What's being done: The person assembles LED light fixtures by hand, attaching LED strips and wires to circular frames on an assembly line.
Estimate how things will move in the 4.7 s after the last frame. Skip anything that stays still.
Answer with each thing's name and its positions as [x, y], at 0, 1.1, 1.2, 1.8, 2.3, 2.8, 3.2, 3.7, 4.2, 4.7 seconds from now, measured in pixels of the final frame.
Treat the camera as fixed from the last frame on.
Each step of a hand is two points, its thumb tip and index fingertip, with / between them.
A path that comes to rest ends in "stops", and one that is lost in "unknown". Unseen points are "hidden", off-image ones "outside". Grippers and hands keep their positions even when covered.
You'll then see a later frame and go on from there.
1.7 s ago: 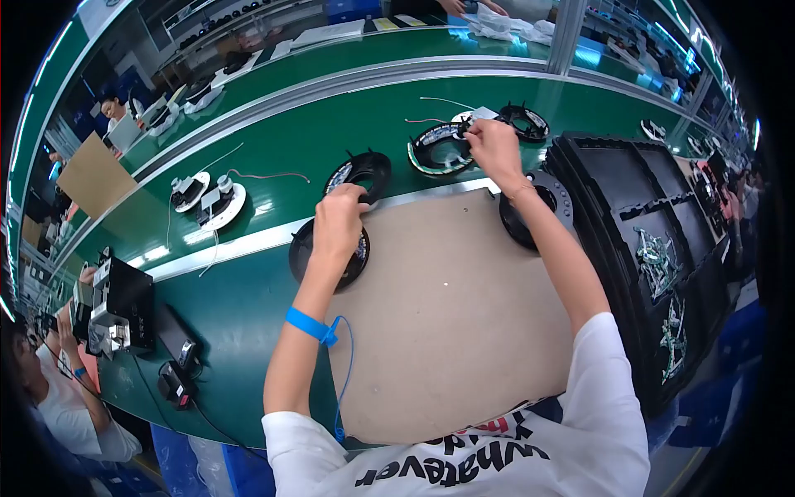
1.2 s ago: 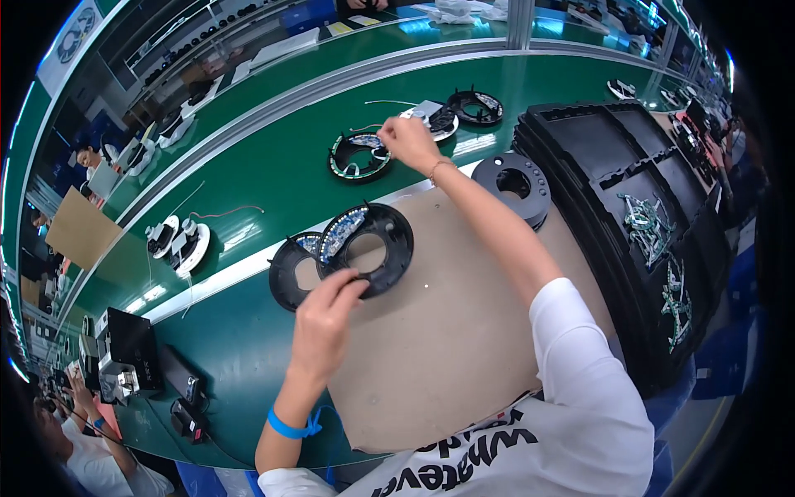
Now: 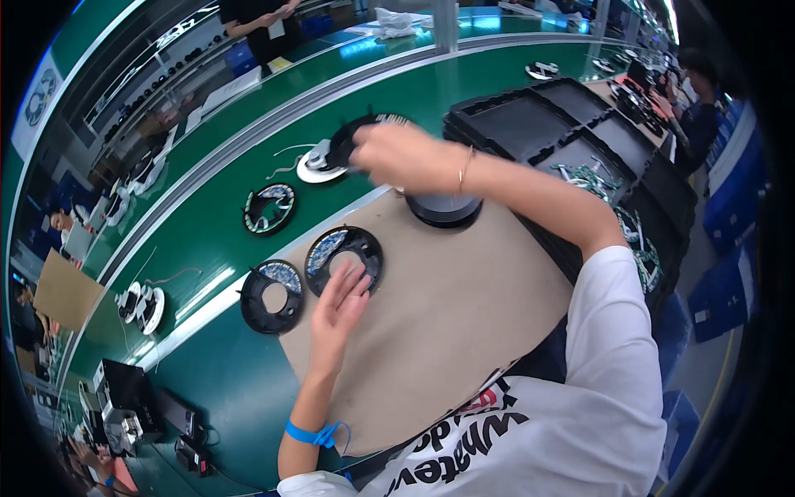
black ring frame with blue circuit board: [370, 139] [397, 341] [397, 341] [389, 346] [389, 346] [389, 346] [383, 352] [387, 349] [384, 353] [380, 359]
curved green LED strips with ribbon cable: hidden [586, 181] [578, 156] [485, 168] [374, 346] [373, 343] [366, 342] [362, 337] [360, 343] [371, 348]
left hand: [367, 301]/[354, 263] [375, 324]/[379, 301] [377, 322]/[381, 301] [376, 333]/[371, 299] [335, 349]/[343, 338] [343, 349]/[343, 329] [337, 362]/[335, 340] [354, 376]/[346, 348] [346, 375]/[339, 344] [343, 352]/[337, 334]
right hand: [376, 170]/[374, 167] [597, 173]/[599, 166] [595, 161]/[597, 152] [508, 157]/[504, 152] [371, 329]/[363, 322] [369, 323]/[365, 319] [376, 326]/[365, 323] [399, 339]/[361, 327] [391, 349]/[369, 328] [370, 359]/[355, 368]

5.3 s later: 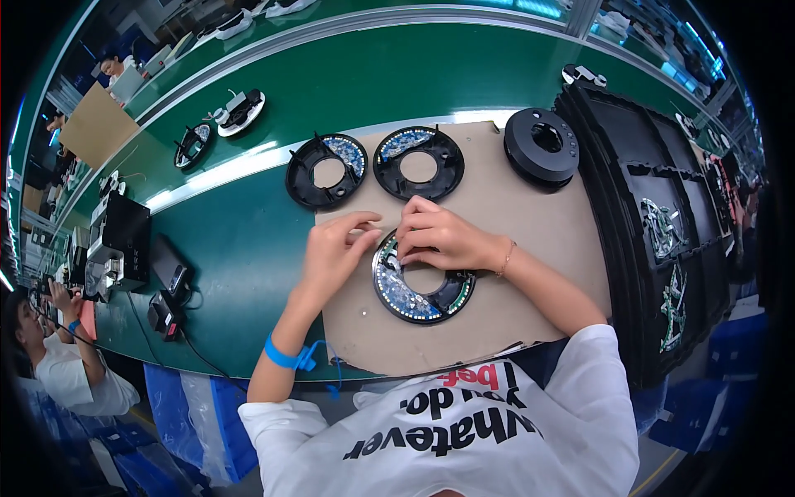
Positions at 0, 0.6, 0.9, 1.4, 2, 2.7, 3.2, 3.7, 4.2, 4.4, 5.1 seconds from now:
curved green LED strips with ribbon cable: [441, 265] [441, 251] [446, 252] [453, 257] [452, 256] [432, 248] stops
left hand: [383, 240]/[380, 227] [386, 292]/[399, 263] [388, 290]/[401, 265] [394, 294]/[406, 268] [407, 265]/[403, 261] [390, 275]/[384, 266] [377, 277]/[376, 265] [381, 277]/[376, 267] [381, 276]/[376, 265] [382, 275]/[373, 263] [391, 275]/[373, 259]

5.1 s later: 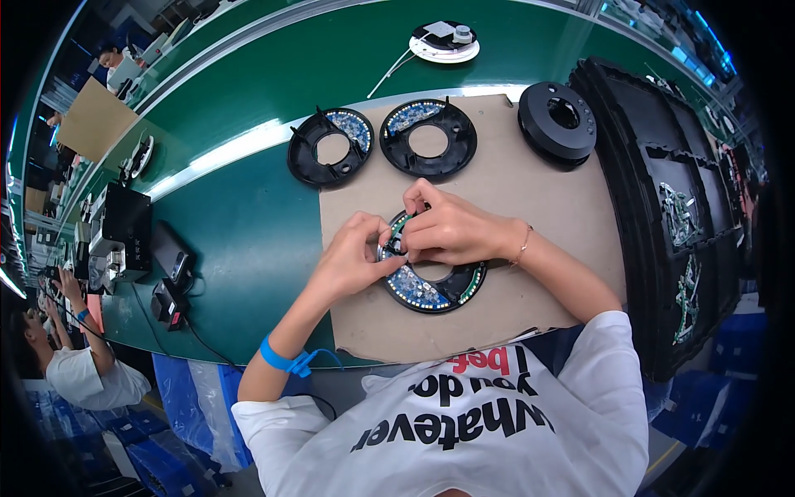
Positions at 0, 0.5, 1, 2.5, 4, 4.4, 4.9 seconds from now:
black ring frame with blue circuit board: [429, 140] [429, 140] [429, 140] [453, 137] [478, 269] stops
black ring frame with blue circuit board: [432, 260] [433, 286] [409, 248] [414, 27] stops
curved green LED strips with ribbon cable: [442, 241] [448, 262] [421, 218] [422, 12] stops
curved green LED strips with ribbon cable: hidden hidden hidden hidden [518, 209] [469, 205] [473, 226]
left hand: [400, 264]/[379, 247] [395, 280]/[395, 244] [373, 257]/[361, 216] [460, 157]/[455, 146] [490, 200]/[486, 188] [449, 205]/[451, 197] [412, 225]/[418, 207]
right hand: [419, 255]/[415, 254] [455, 222]/[454, 213] [455, 182]/[454, 168] [699, 189]/[702, 186] [555, 166]/[514, 155] [502, 230]/[480, 217] [505, 200]/[489, 205]

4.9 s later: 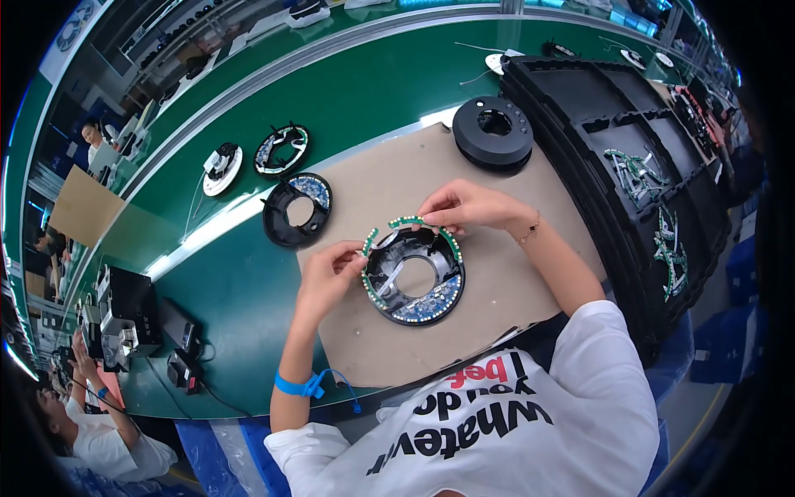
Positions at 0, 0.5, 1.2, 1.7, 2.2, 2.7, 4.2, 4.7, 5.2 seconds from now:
black ring frame with blue circuit board: [415, 277] [409, 271] [411, 263] [409, 271] [397, 284] [390, 285] [388, 265] stops
curved green LED strips with ribbon cable: [409, 248] [403, 248] [403, 242] [401, 249] [407, 264] [400, 271] [392, 249] stops
left hand: [362, 259]/[365, 245] [367, 262]/[372, 239] [374, 283]/[378, 247] [375, 289]/[376, 248] [367, 260]/[368, 236] [360, 259]/[361, 241] [360, 292]/[359, 270] [358, 273]/[354, 271] [355, 277]/[353, 267]
right hand: [424, 222]/[416, 229] [420, 231]/[405, 224] [435, 245]/[409, 229] [431, 251]/[415, 239] [396, 267]/[377, 270] [373, 280]/[368, 277] [371, 261]/[369, 258] stops

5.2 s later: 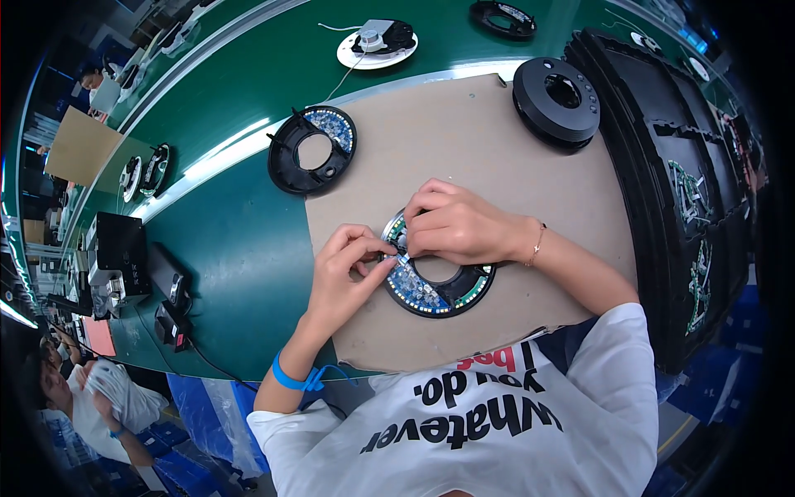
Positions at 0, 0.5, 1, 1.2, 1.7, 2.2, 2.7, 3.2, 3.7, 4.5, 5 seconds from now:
black ring frame with blue circuit board: [437, 262] [438, 261] [442, 262] [443, 262] [448, 263] [451, 274] [424, 299] outside outside stops
black ring frame with blue circuit board: [502, 19] [502, 19] [502, 19] [502, 19] [502, 19] [502, 19] [502, 19] [502, 19] [502, 19] [468, 212] [458, 212]
curved green LED strips with ribbon cable: [448, 245] [449, 244] [453, 245] [454, 245] [460, 245] [464, 256] [443, 275] outside outside stops
left hand: [391, 263]/[390, 249] [391, 262]/[391, 248] [393, 264]/[394, 250] [393, 263]/[394, 249] [402, 261]/[395, 250] [409, 267]/[398, 238] [351, 238]/[361, 217] [357, 258]/[367, 240] [350, 264]/[365, 256] [417, 278]/[375, 206] [410, 273]/[397, 202]
right hand: [423, 252]/[421, 251] [423, 253]/[421, 252] [424, 257]/[427, 256] [423, 259]/[428, 257] [428, 257]/[438, 253] [430, 265]/[438, 261] [433, 190]/[426, 187] [489, 7]/[491, 5] [361, 28]/[352, 14] [431, 236]/[437, 229] [698, 183]/[696, 165]

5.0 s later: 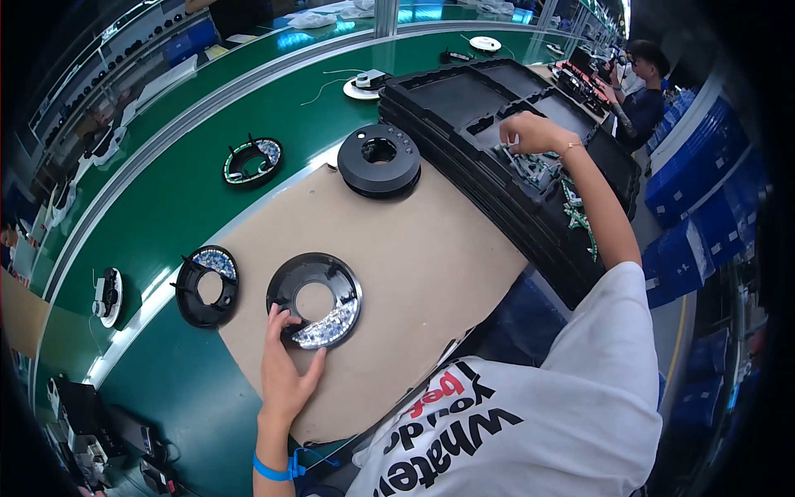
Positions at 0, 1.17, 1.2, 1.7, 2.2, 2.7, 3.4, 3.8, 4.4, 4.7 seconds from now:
black ring frame with blue circuit board: [314, 301] [342, 316] [342, 316] [342, 316] [342, 316] [342, 316] [342, 316] [334, 334] [327, 327] [328, 326]
curved green LED strips with ribbon cable: [522, 157] [323, 254] [314, 263] [267, 300] [278, 301] [309, 291] [324, 304] [319, 311] stops
left hand: [318, 353]/[283, 312] [235, 295]/[249, 284] [239, 291]/[260, 289] [244, 298]/[261, 299] [245, 301]/[260, 300] [270, 306]/[277, 296] [295, 329]/[292, 314] [295, 347]/[291, 318] [302, 355]/[294, 319] [302, 354]/[294, 317]
right hand: [513, 150]/[506, 138] [354, 245]/[342, 254] [347, 258]/[333, 269] [305, 281]/[276, 285] [310, 287]/[278, 287] [314, 265]/[306, 268] [325, 279]/[316, 279] [345, 288]/[322, 289] [354, 294]/[321, 288] [352, 291]/[325, 286]

